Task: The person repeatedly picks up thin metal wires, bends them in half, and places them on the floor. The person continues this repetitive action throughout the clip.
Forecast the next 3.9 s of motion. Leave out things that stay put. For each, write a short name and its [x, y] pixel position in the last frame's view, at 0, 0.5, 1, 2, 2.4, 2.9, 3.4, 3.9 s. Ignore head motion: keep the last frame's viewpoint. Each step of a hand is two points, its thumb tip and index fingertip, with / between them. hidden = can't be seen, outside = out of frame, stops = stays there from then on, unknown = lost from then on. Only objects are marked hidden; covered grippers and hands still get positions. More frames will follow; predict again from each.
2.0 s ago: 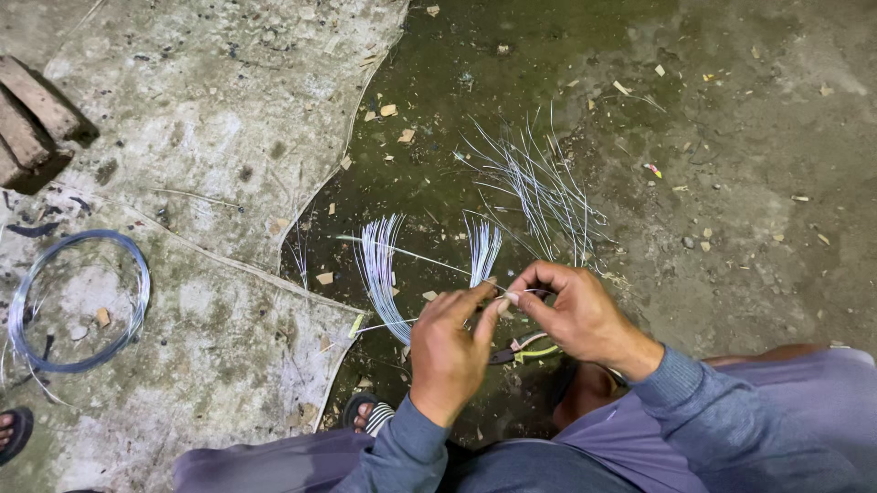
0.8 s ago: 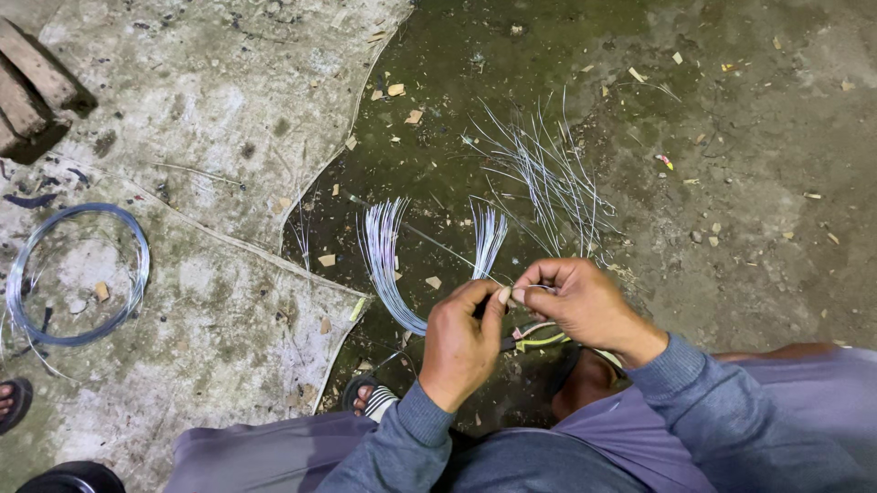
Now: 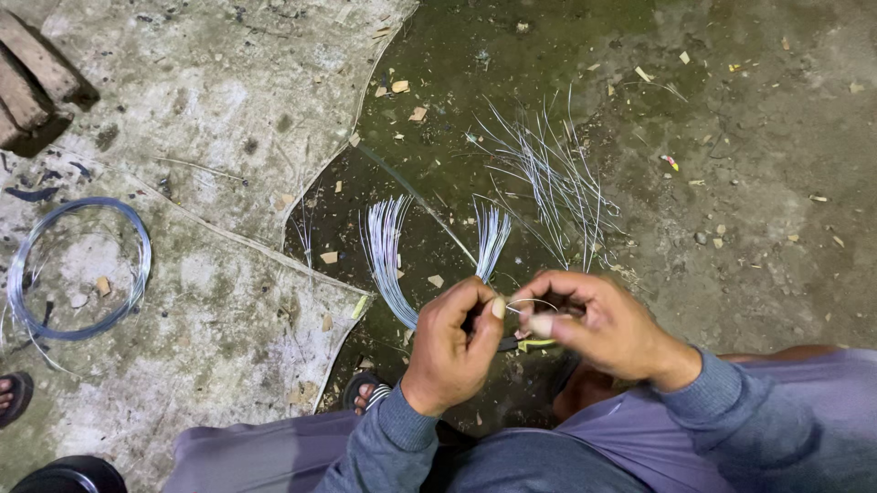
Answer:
thin metal wire: [466, 253] [469, 248] [476, 245] [516, 309] [520, 300] [544, 317] [695, 232] [751, 123]
left hand: [500, 306]/[493, 315] [511, 316]/[507, 323] [508, 312]/[505, 320] [511, 335]/[514, 352] [506, 314]/[513, 288] [528, 328]/[525, 323] [509, 320]/[509, 313] [430, 335]/[431, 307]
right hand: [535, 321]/[522, 308] [531, 320]/[525, 318] [538, 335]/[528, 307] [530, 352]/[533, 338] [532, 314]/[531, 301] [558, 315]/[585, 316] [829, 156]/[848, 196] [792, 132]/[781, 136]

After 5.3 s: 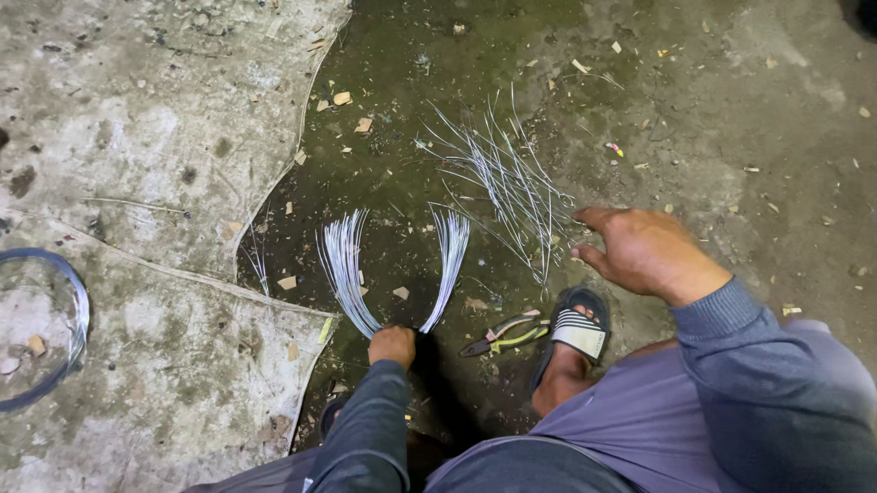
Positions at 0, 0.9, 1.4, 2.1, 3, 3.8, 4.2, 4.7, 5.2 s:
thin metal wire: hidden [438, 286] [447, 359] [514, 296] [419, 272] [465, 267] [470, 274] [445, 324] [440, 357]
left hand: [405, 338]/[404, 343] [432, 299]/[424, 297] [396, 263]/[391, 271] [382, 271]/[321, 257] [317, 266]/[325, 246] [443, 274]/[448, 261] [464, 283]/[468, 270] [417, 272]/[429, 260] [368, 268]/[384, 259]
right hand: [577, 253]/[579, 217] [559, 261]/[556, 233] [538, 269]/[537, 240] [552, 221]/[551, 186] [498, 299]/[481, 279] [479, 275]/[474, 249] [475, 280]/[469, 257] [461, 327]/[446, 306] [454, 329]/[451, 322]

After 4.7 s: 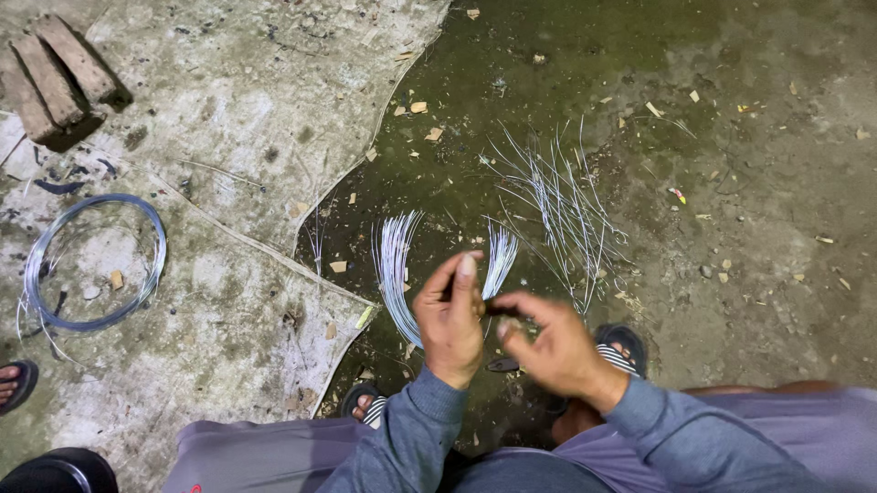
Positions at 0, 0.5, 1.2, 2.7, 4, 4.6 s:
thin metal wire: [485, 322] [477, 350] [471, 303] [498, 271] [515, 285] [505, 242]
left hand: [469, 266]/[482, 258] [426, 253]/[442, 249] [258, 285]/[277, 278] [526, 294]/[528, 291] [525, 304]/[527, 324] [534, 315]/[530, 332]
right hand: [499, 328]/[488, 306] [493, 328]/[492, 321] [565, 319]/[572, 306] [548, 303]/[534, 302] [547, 324]/[543, 307] [553, 322]/[548, 323]

